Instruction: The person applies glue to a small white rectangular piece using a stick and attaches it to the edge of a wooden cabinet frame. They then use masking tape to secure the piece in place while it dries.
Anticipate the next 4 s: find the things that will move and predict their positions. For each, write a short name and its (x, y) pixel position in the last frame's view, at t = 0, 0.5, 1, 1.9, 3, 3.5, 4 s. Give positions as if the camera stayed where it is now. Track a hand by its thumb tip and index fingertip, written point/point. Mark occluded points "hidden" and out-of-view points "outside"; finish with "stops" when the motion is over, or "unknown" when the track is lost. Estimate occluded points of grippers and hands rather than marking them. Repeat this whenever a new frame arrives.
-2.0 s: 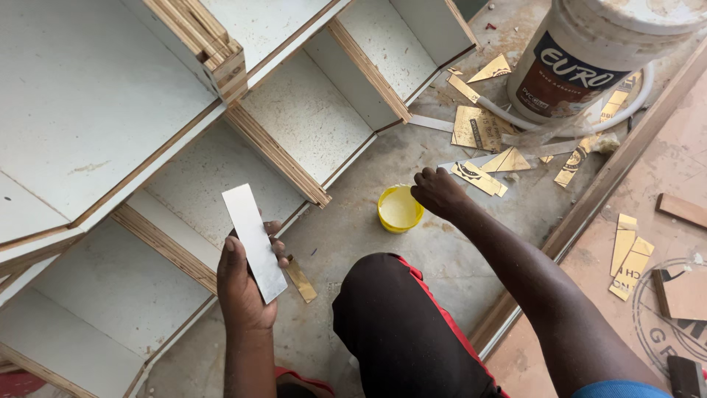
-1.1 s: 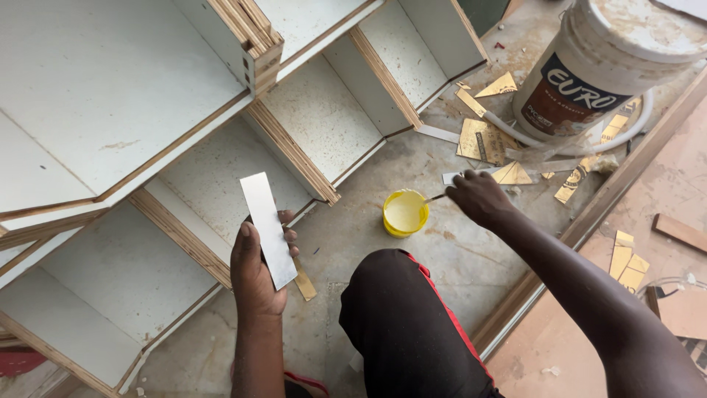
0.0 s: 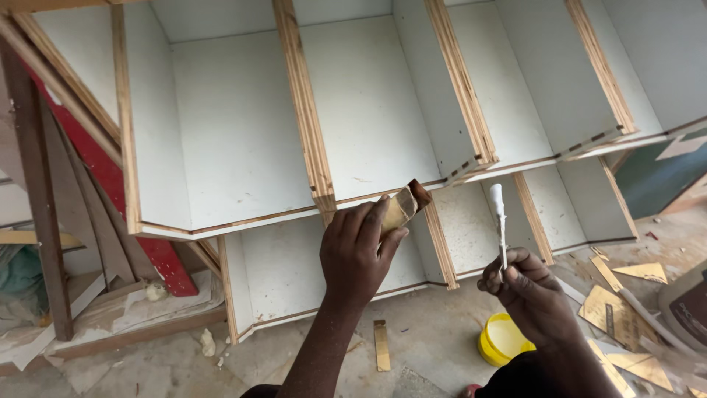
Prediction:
white rectangular laminate strip with gold backing: (398, 209) (387, 210) (392, 233) (394, 237) (408, 219) (400, 221) (408, 229)
thin glue applicator stick: (502, 234) (488, 238) (441, 230) (448, 216) (484, 178) (478, 199) (471, 181)
left hand: (407, 231)/(383, 198) (389, 224)/(384, 203) (369, 219)/(396, 216) (375, 223)/(397, 220) (390, 210)/(413, 205) (384, 211)/(404, 205) (391, 219)/(410, 220)
right hand: (514, 273)/(505, 263) (505, 275)/(496, 266) (491, 256)/(489, 248) (496, 236)/(497, 232) (506, 221)/(502, 212) (514, 229)/(514, 214) (506, 214)/(508, 206)

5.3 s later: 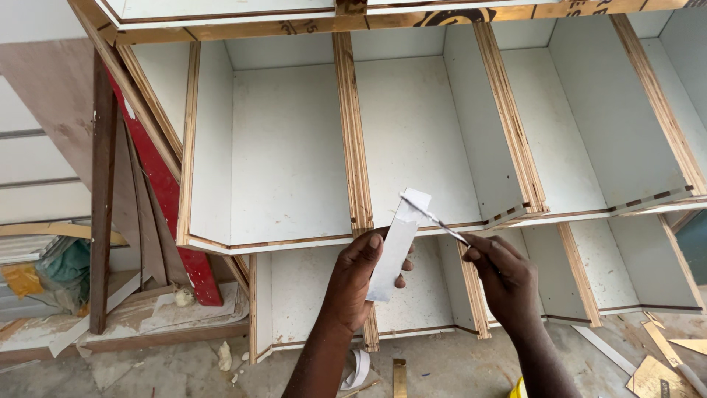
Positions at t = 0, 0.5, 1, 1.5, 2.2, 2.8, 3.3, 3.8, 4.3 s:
white rectangular laminate strip with gold backing: (399, 244) (399, 240) (404, 231) (394, 222) (393, 216) (384, 211) (390, 215) (390, 213) (384, 214)
thin glue applicator stick: (439, 222) (429, 228) (432, 222) (445, 206) (422, 227) (438, 231) (441, 187) (421, 216) (445, 234)
left hand: (376, 238)/(399, 231) (377, 235)/(400, 232) (384, 239)/(401, 223) (373, 232)/(390, 212) (362, 225)/(388, 218) (353, 220)/(379, 218) (359, 223)/(384, 213) stops
right hand: (472, 252)/(467, 238) (460, 253)/(455, 241) (451, 251)/(450, 241) (480, 241)/(474, 219) (449, 259)/(442, 239) (481, 263)/(472, 245) (479, 220)/(470, 200) (455, 249)/(446, 228) (477, 264)/(470, 243)

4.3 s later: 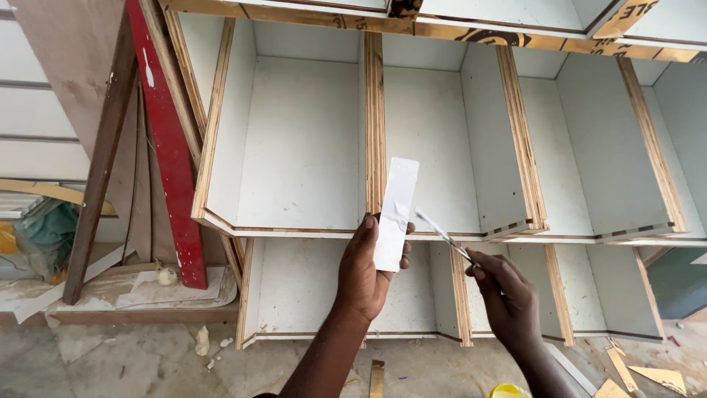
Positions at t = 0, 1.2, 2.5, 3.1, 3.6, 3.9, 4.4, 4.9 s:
white rectangular laminate strip with gold backing: (395, 214) (383, 234) (379, 241) (372, 238) (378, 241) (376, 239) (362, 232) (364, 230)
thin glue applicator stick: (449, 240) (439, 227) (406, 250) (409, 272) (403, 249) (395, 270) (417, 285) (397, 268)
left hand: (369, 220)/(395, 214) (356, 203)/(376, 190) (358, 206)/(379, 195) (348, 205)/(364, 199) (353, 208)/(373, 197) (351, 204)/(371, 194) (335, 198)/(359, 189) (339, 197)/(362, 187)
right hand: (477, 271)/(472, 251) (413, 276)/(412, 272) (441, 271)/(429, 250) (447, 293)/(438, 275) (441, 269)/(429, 250) (438, 282)/(424, 264) (454, 302)/(443, 283) (437, 285)/(424, 268)

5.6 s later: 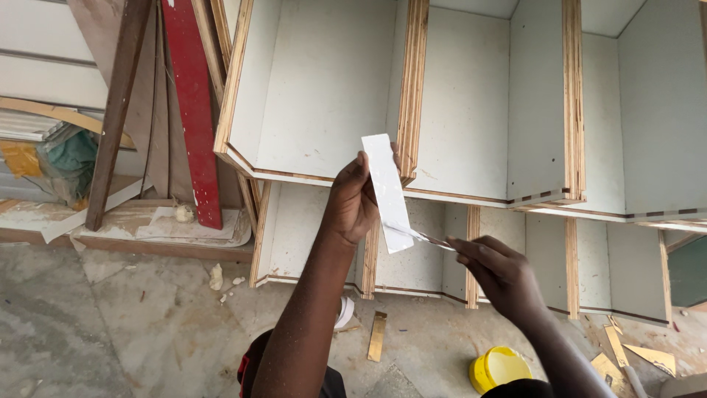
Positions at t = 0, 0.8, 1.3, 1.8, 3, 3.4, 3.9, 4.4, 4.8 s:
white rectangular laminate strip with gold backing: (388, 193) (384, 192) (389, 197) (401, 213) (398, 220) (397, 219) (395, 214) (402, 221) (395, 216)
thin glue applicator stick: (425, 239) (424, 251) (444, 252) (452, 219) (414, 211) (413, 222) (416, 272) (423, 215) (417, 252)
left hand: (362, 153)/(390, 147) (360, 154)/(382, 148) (365, 161)/(379, 158) (382, 178)/(409, 163) (377, 182)/(408, 171) (380, 183)/(403, 170) (375, 179)/(390, 178) (383, 189)/(405, 173) (377, 181)/(398, 175)
right hand: (462, 259)/(452, 238) (464, 272)/(449, 251) (473, 282)/(459, 268) (479, 255)/(465, 243) (440, 244)/(434, 228) (441, 251)/(433, 236) (452, 287)/(442, 274) (450, 248)/(441, 233) (451, 271)/(441, 255)

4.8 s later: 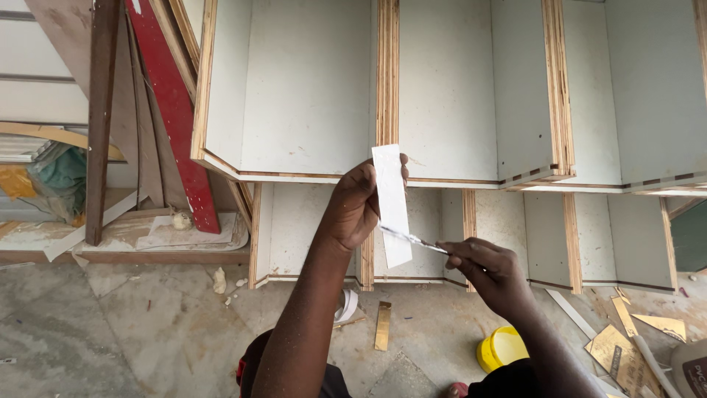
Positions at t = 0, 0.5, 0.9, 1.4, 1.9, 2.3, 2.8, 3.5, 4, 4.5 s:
white rectangular laminate strip with gold backing: (391, 206) (384, 192) (352, 179) (390, 200) (376, 219) (391, 234) (403, 224) (437, 222) (415, 203) (391, 140)
thin glue applicator stick: (418, 241) (486, 253) (607, 322) (514, 314) (509, 320) hidden hidden hidden hidden hidden
left hand: (370, 171)/(394, 163) (364, 166)/(381, 144) (342, 181)/(338, 173) (384, 206)/(374, 180) (371, 216)/(360, 196) (366, 212)/(369, 206) (348, 229)/(366, 223) (416, 214)/(403, 211) (383, 194)/(390, 199) (359, 166)/(346, 167)
right hand: (453, 260)/(442, 244) (518, 280)/(509, 277) (625, 350)/(626, 340) (541, 334)/(538, 332) (531, 329)/(529, 323) (525, 290)/(528, 287) (467, 277)/(470, 280) (473, 232)/(447, 236) (439, 207)/(428, 210) (379, 142)/(404, 148)

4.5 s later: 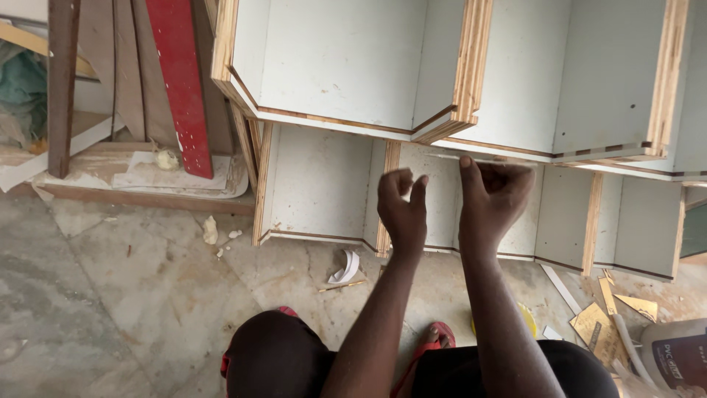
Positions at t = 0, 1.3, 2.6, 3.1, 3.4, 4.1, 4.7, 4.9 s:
white rectangular laminate strip with gold backing: (482, 159) (449, 125) (452, 129) stops
left hand: (428, 179)/(412, 177) (419, 137)/(406, 125) (421, 138)/(409, 126) (420, 141)/(410, 130) (419, 141)/(409, 129) (420, 143)/(414, 133) stops
right hand: (466, 160)/(497, 171) (433, 126)/(467, 133) (432, 130)/(465, 136) (432, 131)/(464, 138) (440, 134)/(466, 137) (439, 144)/(449, 137) (454, 132)/(469, 139) (453, 131)/(468, 142)

